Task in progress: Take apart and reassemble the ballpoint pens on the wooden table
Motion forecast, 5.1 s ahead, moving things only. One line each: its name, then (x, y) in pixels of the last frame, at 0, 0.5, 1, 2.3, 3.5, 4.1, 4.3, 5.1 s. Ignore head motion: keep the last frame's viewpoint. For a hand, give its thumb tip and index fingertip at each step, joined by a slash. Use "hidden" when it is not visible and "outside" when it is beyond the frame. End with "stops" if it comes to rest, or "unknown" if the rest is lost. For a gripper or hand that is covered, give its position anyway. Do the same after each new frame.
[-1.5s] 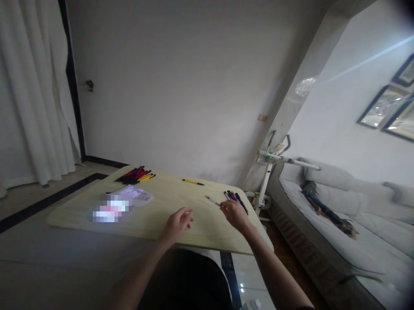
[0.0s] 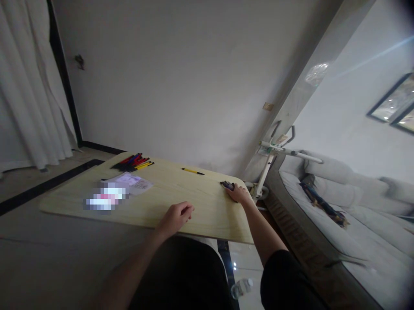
bunch of assorted ballpoint pens: (230, 187) (231, 191) (231, 191) (231, 191) (228, 190) (229, 191) (224, 191) (208, 195)
left hand: (193, 208)/(193, 216) (194, 209)/(195, 214) (194, 209)/(194, 214) (193, 209)/(193, 215) (193, 209)/(193, 216) (195, 210)/(193, 214) (195, 209)/(193, 214) (193, 201)/(193, 199)
right hand: (227, 189)/(235, 185) (233, 190)/(235, 190) (234, 185)/(234, 181) (231, 185)/(232, 184) (223, 190)/(230, 185) (223, 192)/(226, 187) (222, 195)/(222, 187) (203, 194)/(203, 186)

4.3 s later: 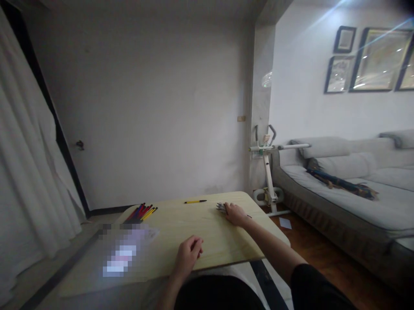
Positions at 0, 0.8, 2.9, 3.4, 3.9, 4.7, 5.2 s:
bunch of assorted ballpoint pens: (229, 211) (214, 220) (205, 219) (199, 227) (199, 225) (198, 231) (197, 234)
left hand: (202, 240)/(204, 246) (199, 233)/(199, 231) (200, 223)/(204, 224) (206, 236)/(207, 234) (208, 240)/(206, 234) (205, 239)/(204, 233) (205, 240)/(203, 234)
right hand: (228, 215)/(227, 207) (209, 222)/(207, 213) (201, 217)/(200, 217) (196, 226)/(196, 226) (193, 219)/(203, 197) (192, 216)/(192, 209) (190, 211)/(189, 206)

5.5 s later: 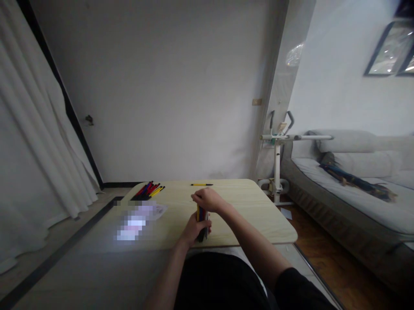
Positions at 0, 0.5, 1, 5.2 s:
bunch of assorted ballpoint pens: (202, 221) (198, 214) (217, 196) (215, 199)
left hand: (211, 222)/(208, 216) (207, 216)/(207, 215) (210, 215)/(207, 208) (202, 234)/(206, 230)
right hand: (193, 196)/(198, 203) (195, 208)/(195, 203) (210, 194)/(210, 194) (206, 205)/(211, 191)

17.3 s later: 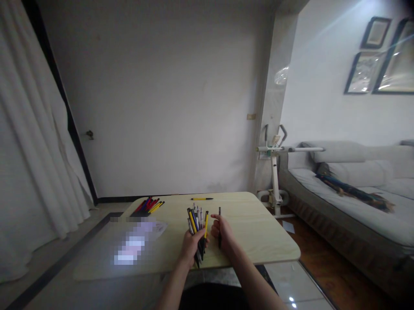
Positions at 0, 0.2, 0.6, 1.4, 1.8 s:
right hand: (214, 215)/(212, 217) (208, 220)/(207, 223) (211, 218)/(210, 222) stops

